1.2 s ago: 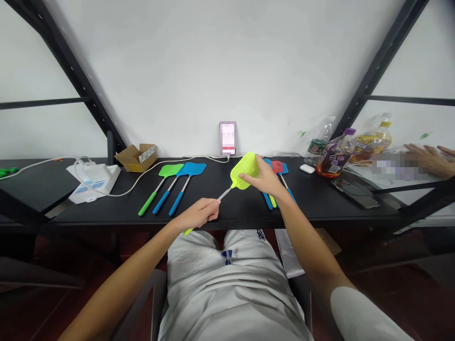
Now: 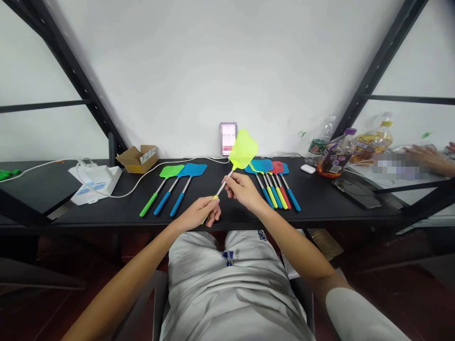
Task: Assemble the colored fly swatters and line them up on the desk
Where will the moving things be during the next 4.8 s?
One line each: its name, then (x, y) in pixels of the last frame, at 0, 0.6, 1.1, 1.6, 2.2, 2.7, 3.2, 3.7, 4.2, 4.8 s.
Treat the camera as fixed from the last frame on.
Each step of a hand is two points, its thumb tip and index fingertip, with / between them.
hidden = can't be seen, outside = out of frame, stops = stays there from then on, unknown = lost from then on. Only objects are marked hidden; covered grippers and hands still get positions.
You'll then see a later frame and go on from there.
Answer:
yellow fly swatter: (233, 170) (233, 169) (265, 153) (293, 168) (293, 176) (290, 171) stops
blue swatter head: (196, 170) (196, 170) (196, 170) (196, 170) (196, 170) (196, 170) (196, 170) (199, 170) (205, 172) (253, 170)
metal swatter rod: (187, 185) (187, 185) (187, 185) (187, 185) (187, 185) (187, 185) (187, 185) (192, 185) (195, 188) (229, 193)
blue handle grip: (177, 205) (177, 205) (177, 205) (177, 205) (177, 205) (177, 205) (181, 202) (184, 200) (188, 199) (208, 210)
left hand: (220, 199)/(218, 217) (219, 199)/(218, 217) (223, 203)/(218, 215) (223, 204)/(218, 216) (223, 205)/(217, 215) (224, 204)/(218, 215) (203, 195)/(200, 193) (187, 196)/(185, 194) (190, 198)/(186, 200) (211, 208)/(208, 208)
right hand: (224, 177)/(223, 185) (222, 180)/(222, 187) (253, 163)/(253, 167) (288, 171)/(290, 178) (293, 183)/(292, 184) (292, 184)/(292, 185) (289, 177)/(294, 184) (287, 175)/(293, 184) (288, 173)/(293, 181) (271, 160)/(264, 165)

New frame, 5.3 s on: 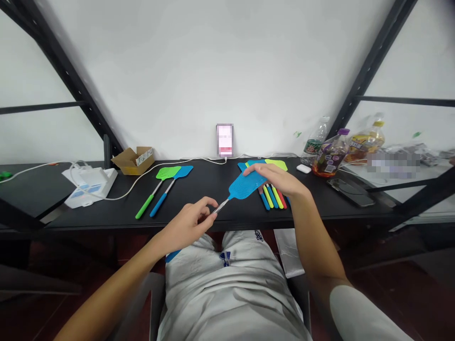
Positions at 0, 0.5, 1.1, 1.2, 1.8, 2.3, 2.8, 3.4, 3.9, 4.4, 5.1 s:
blue swatter head: (247, 184) (234, 186) (231, 183) (231, 183) (238, 188) (236, 195) (226, 179) (235, 185) (240, 182) (232, 185) (232, 185)
metal swatter rod: (220, 207) (208, 206) (207, 205) (209, 204) (208, 206) (212, 208) (205, 200) hidden hidden hidden (153, 196)
blue handle grip: (172, 255) hidden hidden hidden (146, 248) (151, 244) hidden hidden hidden (209, 247) (213, 202)
left hand: (217, 216)/(220, 211) (214, 208)/(213, 217) (211, 206)/(209, 216) (212, 207)/(209, 217) (213, 210)/(211, 220) (215, 210)/(210, 221) (210, 201)/(208, 211) (217, 208)/(201, 220) (216, 205)/(204, 220) (190, 195)/(202, 204) (190, 192)/(199, 198)
right hand: (254, 165)/(246, 178) (241, 192)/(233, 164) (243, 197)/(248, 190) (242, 197)/(251, 190) (242, 179)/(241, 185) (244, 183)/(239, 184) (241, 186)/(240, 170) (247, 181)/(241, 180) (248, 184)/(248, 180) (220, 251)/(213, 235) (227, 209)/(229, 210)

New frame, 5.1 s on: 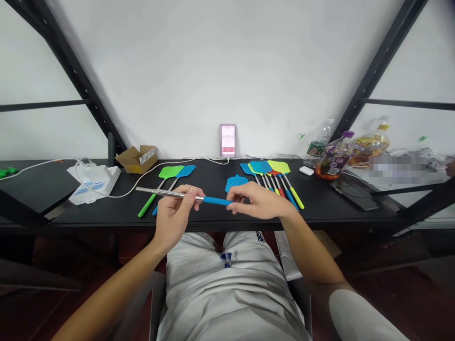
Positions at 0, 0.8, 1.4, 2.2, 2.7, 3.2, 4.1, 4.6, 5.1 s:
metal swatter rod: (168, 192) (181, 192) (192, 195) (205, 192) (223, 193) (224, 192) (180, 199) (172, 198) (165, 197)
blue handle grip: (218, 201) (246, 190) (243, 197) (241, 186) (249, 166) (251, 166) (233, 176) (234, 176) (230, 181)
left hand: (194, 190)/(203, 197) (201, 190)/(202, 189) (208, 197)/(203, 198) (215, 199)/(206, 210) (220, 205)/(215, 213) (220, 206)/(218, 213) (206, 194)/(207, 189) (198, 192)/(201, 186) (195, 191)/(199, 187)
right hand: (231, 208)/(232, 210) (256, 184)/(256, 184) (245, 195)/(244, 193) (239, 184)/(240, 186) (254, 160)/(249, 164) (255, 158)/(252, 163) (236, 175)/(236, 174) (236, 175)/(237, 174) (232, 179)/(231, 183)

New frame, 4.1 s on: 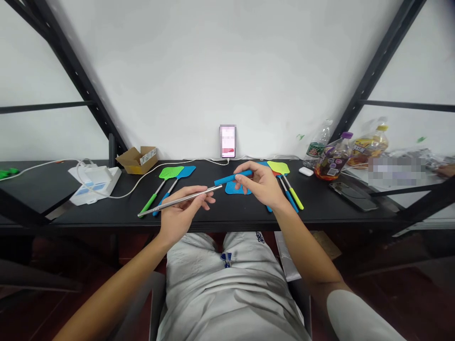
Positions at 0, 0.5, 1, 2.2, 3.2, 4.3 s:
blue swatter head: (235, 189) (235, 189) (235, 189) (235, 189) (235, 189) (221, 210)
metal swatter rod: (181, 200) (173, 198) (166, 197) (156, 192) (178, 176) (203, 188)
blue handle grip: (233, 177) (234, 177) (230, 182) (207, 200) (199, 210) (186, 227)
left hand: (206, 195)/(207, 189) (199, 192)/(201, 187) (196, 192)/(199, 188) (200, 195)/(207, 198) (194, 187)/(204, 197) (208, 195)/(206, 201)
right hand: (236, 176)/(236, 175) (236, 176)/(236, 175) (232, 180)/(231, 184) (212, 200)/(215, 214) (207, 209)/(210, 214) (230, 219)/(225, 216)

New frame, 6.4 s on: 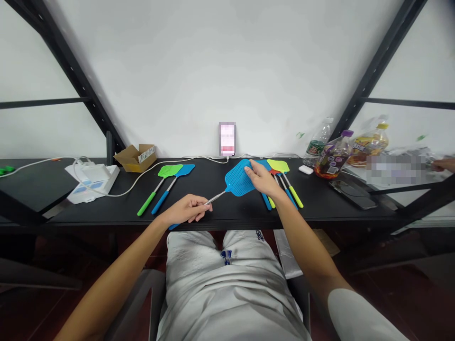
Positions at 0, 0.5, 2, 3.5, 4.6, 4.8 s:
blue swatter head: (240, 178) (236, 178) (255, 142) (287, 162) stops
metal swatter rod: (214, 198) (212, 199) (228, 185) (293, 175) stops
blue handle grip: (173, 226) (174, 226) (215, 209) (306, 192) (303, 196) (303, 196)
left hand: (211, 206)/(211, 214) (210, 205)/(210, 214) (224, 207)/(219, 221) (213, 199)/(216, 205) stops
right hand: (244, 167)/(244, 172) (238, 176)/(239, 172) (236, 164)/(233, 175) (296, 178)/(299, 178) (296, 174)/(298, 179) (297, 174)/(298, 178)

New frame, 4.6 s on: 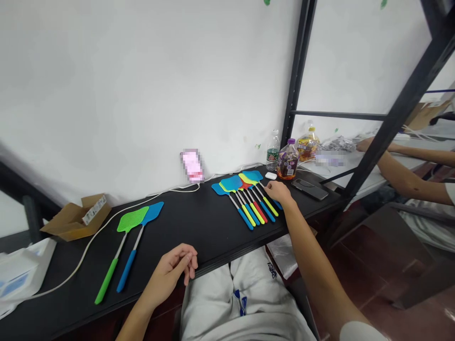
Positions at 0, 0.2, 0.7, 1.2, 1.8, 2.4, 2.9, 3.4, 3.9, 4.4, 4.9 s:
green fly swatter: (120, 247) (120, 247) (120, 247) (120, 247) (123, 240) (123, 245) (122, 246) (132, 241) (129, 244) (118, 256) (118, 256)
blue fly swatter: (139, 239) (139, 239) (139, 239) (139, 239) (137, 241) (137, 242) (137, 241) (140, 240) (139, 240) (139, 236) (187, 234)
left hand: (193, 254)/(197, 258) (191, 253)/(197, 257) (193, 258)/(195, 266) (192, 260)/(195, 268) (134, 256)/(121, 253) (138, 257)/(127, 256) (137, 257)/(127, 256) (131, 259)/(132, 257) (126, 262)/(127, 262) (125, 263)/(128, 263) (162, 255)/(165, 252)
right hand: (265, 189)/(268, 192) (265, 189)/(268, 192) (264, 194)/(267, 193) (264, 196)/(267, 194) (263, 190)/(267, 193) (263, 195)/(266, 194) (263, 196)/(265, 195) (265, 191)/(266, 193) (265, 191)/(266, 194) (266, 186)/(267, 190) (241, 185)/(240, 197)

